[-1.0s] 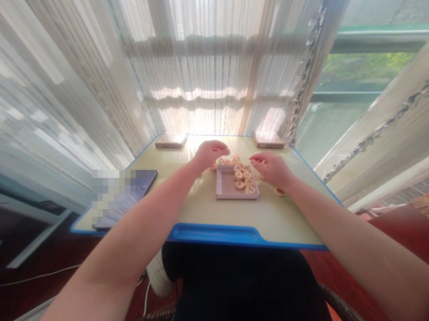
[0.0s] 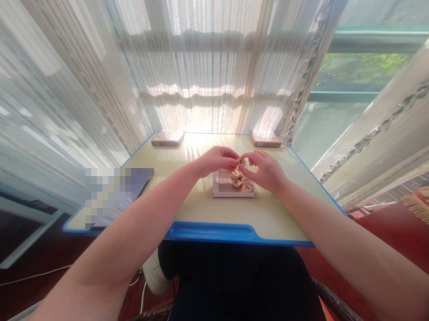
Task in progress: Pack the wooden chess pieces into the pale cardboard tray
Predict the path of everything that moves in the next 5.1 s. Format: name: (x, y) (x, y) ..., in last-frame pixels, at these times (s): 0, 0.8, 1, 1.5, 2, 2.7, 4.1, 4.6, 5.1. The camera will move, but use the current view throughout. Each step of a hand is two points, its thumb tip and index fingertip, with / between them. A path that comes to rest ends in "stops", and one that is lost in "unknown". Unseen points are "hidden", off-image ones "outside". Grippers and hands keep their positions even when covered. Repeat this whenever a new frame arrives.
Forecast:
round wooden chess piece with black character: (241, 161) (235, 183) stops
left hand: (241, 164)/(241, 160) (231, 162)/(236, 159) (230, 166)/(234, 164) (230, 182)/(223, 178) (232, 183)/(223, 178) (229, 182)/(222, 178) (219, 160)/(217, 158) (220, 160)/(217, 161) (218, 160)/(219, 157)
right hand: (242, 166)/(242, 161) (238, 183)/(235, 179) (239, 183)/(236, 179) (239, 184)/(236, 179) (238, 184)/(236, 179) (239, 183)/(238, 181) (237, 182)/(238, 180) (239, 174)/(238, 175) (245, 167)/(243, 169)

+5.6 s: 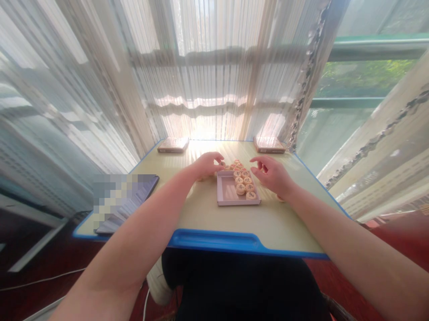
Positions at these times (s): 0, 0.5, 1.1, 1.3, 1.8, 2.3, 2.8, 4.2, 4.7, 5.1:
round wooden chess piece with black character: hidden hidden (226, 162) (232, 168) (228, 186) (229, 192) (232, 196) (238, 196) (239, 197) (241, 197)
left hand: (221, 168)/(222, 161) (226, 161)/(221, 166) (227, 166)/(226, 161) (234, 172)/(233, 166) (230, 190)/(227, 189) (230, 197)/(227, 193) (229, 199)/(229, 196) (235, 199)/(229, 197) (233, 198)/(229, 198) (237, 199)/(225, 194)
right hand: (252, 168)/(250, 162) (250, 210)/(241, 162) (244, 193)/(242, 160) (244, 192)/(243, 160) (245, 179)/(242, 164) (246, 173)/(245, 156) (248, 169)/(245, 157) (249, 170)/(244, 160) stops

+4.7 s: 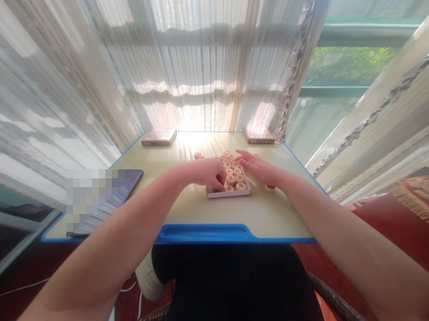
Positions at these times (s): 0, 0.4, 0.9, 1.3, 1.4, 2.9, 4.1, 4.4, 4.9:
round wooden chess piece with black character: hidden hidden hidden (215, 159) (215, 159) (230, 151) (234, 155) (237, 156) (230, 181)
left hand: (222, 189)/(219, 189) (226, 190)/(214, 186) (223, 189)/(217, 187) (207, 157)/(219, 155) (206, 160)/(218, 159) (234, 152)/(233, 153) (235, 155)/(228, 162) (235, 155)/(230, 161) (219, 150)/(221, 152)
right hand: (237, 160)/(234, 150) (237, 160)/(233, 151) (237, 160)/(232, 152) (237, 159)/(231, 154) (237, 158)/(231, 156) (239, 159)/(239, 142) (236, 161)/(232, 154) (238, 162)/(234, 155) (231, 187)/(228, 182)

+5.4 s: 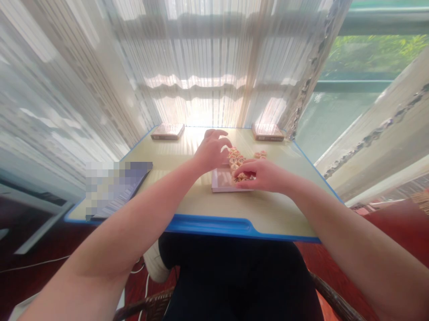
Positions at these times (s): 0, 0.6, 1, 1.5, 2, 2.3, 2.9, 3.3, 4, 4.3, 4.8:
left hand: (224, 149)/(229, 149) (221, 154)/(229, 153) (224, 153)/(232, 154) (228, 152)/(229, 160) (228, 155)/(229, 161) (219, 149)/(224, 141) (217, 142)/(217, 145) (214, 138)/(214, 138) (205, 150)/(211, 145) (204, 153)/(211, 149) (213, 149)/(216, 151)
right hand: (238, 186)/(235, 180) (238, 185)/(233, 181) (240, 185)/(234, 184) (240, 184)/(233, 183) (239, 184)/(233, 183) (243, 167)/(239, 166) (250, 160)/(253, 151) (262, 148)/(260, 151) (255, 164)/(256, 156) (255, 160)/(247, 157) (252, 162)/(248, 162)

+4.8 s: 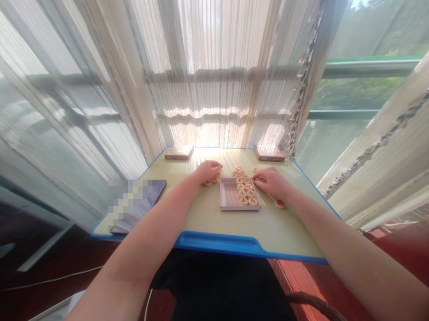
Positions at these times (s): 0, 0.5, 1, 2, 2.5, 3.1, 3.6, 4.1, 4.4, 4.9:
round wooden chess piece with red character: hidden hidden (227, 172) (247, 171) (247, 173) (231, 171) (225, 175) (226, 184) stops
left hand: (220, 169)/(222, 170) (239, 173)/(240, 178) (232, 171)/(227, 176) (250, 169)/(247, 175) (244, 175)/(236, 184) (230, 170)/(224, 176) (217, 165)/(212, 174) (219, 175)/(212, 182) stops
right hand: (256, 182)/(253, 182) (254, 183)/(251, 177) (256, 180)/(254, 179) (252, 177)/(248, 170) (251, 176)/(249, 172) (235, 178)/(233, 170) (224, 175)/(225, 174) (228, 185)/(230, 186) (225, 184)/(226, 186) (236, 168)/(235, 167)

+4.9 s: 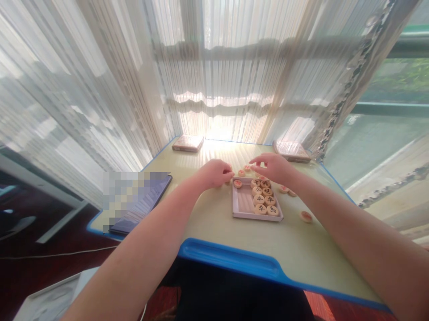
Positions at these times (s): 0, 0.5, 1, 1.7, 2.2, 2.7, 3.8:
round wooden chess piece with red character: (241, 172) (241, 172) (242, 173) (243, 172) (242, 172) (245, 180) (238, 192)
left hand: (233, 174)/(225, 181) (229, 167)/(229, 165) (232, 171)/(236, 171) (241, 183)/(236, 186) (238, 179)/(237, 182) (229, 173)/(230, 178) (228, 173)/(229, 179)
right hand: (252, 166)/(250, 165) (251, 169)/(245, 171) (243, 174)/(241, 173) (247, 175)/(242, 171) (248, 175)/(241, 171) (243, 185)/(243, 179) (240, 195)/(242, 191)

